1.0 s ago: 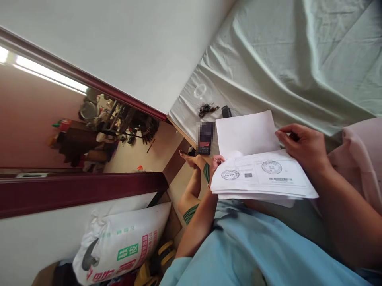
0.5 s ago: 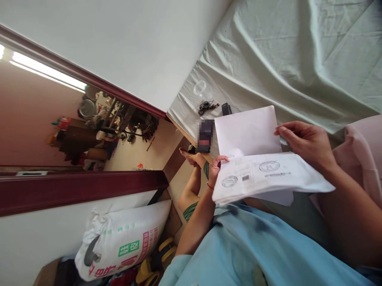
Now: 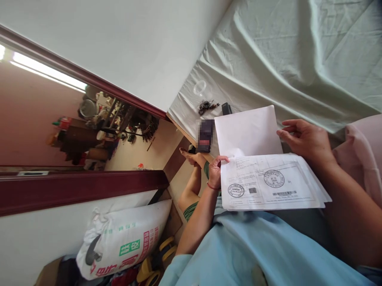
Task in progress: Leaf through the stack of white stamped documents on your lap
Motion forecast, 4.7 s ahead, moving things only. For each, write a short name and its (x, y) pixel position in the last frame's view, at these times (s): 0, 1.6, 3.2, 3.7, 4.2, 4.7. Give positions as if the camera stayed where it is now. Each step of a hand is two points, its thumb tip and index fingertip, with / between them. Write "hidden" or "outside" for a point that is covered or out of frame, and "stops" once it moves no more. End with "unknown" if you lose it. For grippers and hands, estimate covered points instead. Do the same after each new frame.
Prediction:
stack of white stamped documents: (267, 175) (254, 149) (267, 136) (270, 132) (281, 134) (263, 140)
left hand: (234, 165)/(228, 163) (226, 155)/(223, 153) (221, 154)/(217, 152) (224, 156)/(224, 156) (227, 161)/(225, 153) (226, 159)/(219, 148)
right hand: (277, 132)/(280, 125) (276, 129)/(277, 132) (295, 126)/(295, 124) (293, 124)/(295, 117) (292, 123)/(296, 115) (287, 128)/(286, 129)

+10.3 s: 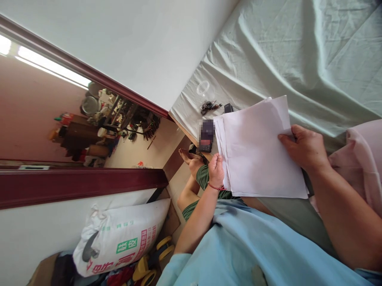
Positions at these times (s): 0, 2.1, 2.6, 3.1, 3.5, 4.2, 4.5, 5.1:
stack of white stamped documents: (258, 149) (246, 160) (257, 153) (262, 150) (259, 149) stops
right hand: (281, 138)/(289, 141) (308, 122)/(299, 125) unknown

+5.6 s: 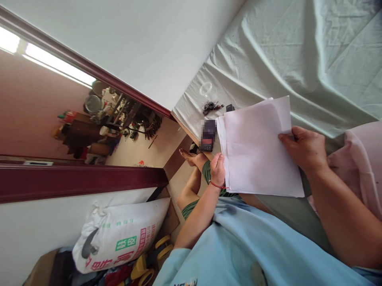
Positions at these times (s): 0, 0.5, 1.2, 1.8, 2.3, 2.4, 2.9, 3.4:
stack of white stamped documents: (259, 149) (259, 149) (262, 142) (267, 139) (255, 153) stops
right hand: (281, 137)/(290, 143) (282, 137)/(288, 142) (291, 132)/(297, 137) (295, 129)/(298, 131) unknown

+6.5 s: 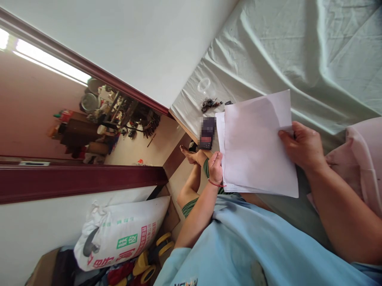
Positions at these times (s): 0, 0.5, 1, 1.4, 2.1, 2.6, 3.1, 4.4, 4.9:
left hand: (221, 152)/(222, 160) (223, 153)/(224, 159) (223, 152)/(224, 157) (222, 152)/(223, 158) (222, 152)/(223, 158) (222, 152)/(224, 157) (223, 152)/(225, 157) (223, 152)/(219, 146) (224, 152)/(224, 145)
right hand: (281, 134)/(284, 138) (281, 135)/(287, 139) (280, 136)/(291, 140) (280, 136)/(289, 140) (281, 137)/(287, 139) (282, 136)/(287, 138) (280, 137)/(286, 139) (289, 128)/(291, 133) (290, 126)/(289, 128)

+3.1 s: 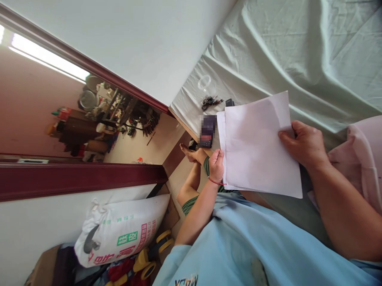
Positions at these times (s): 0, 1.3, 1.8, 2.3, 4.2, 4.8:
left hand: (223, 150)/(225, 155) (224, 150)/(219, 144) (224, 150)/(224, 144) (224, 150)/(225, 143) (224, 150)/(224, 141) (224, 150)/(219, 140)
right hand: (281, 135)/(286, 137) (290, 126)/(292, 131) (291, 124)/(290, 127) (316, 116)/(307, 117) unknown

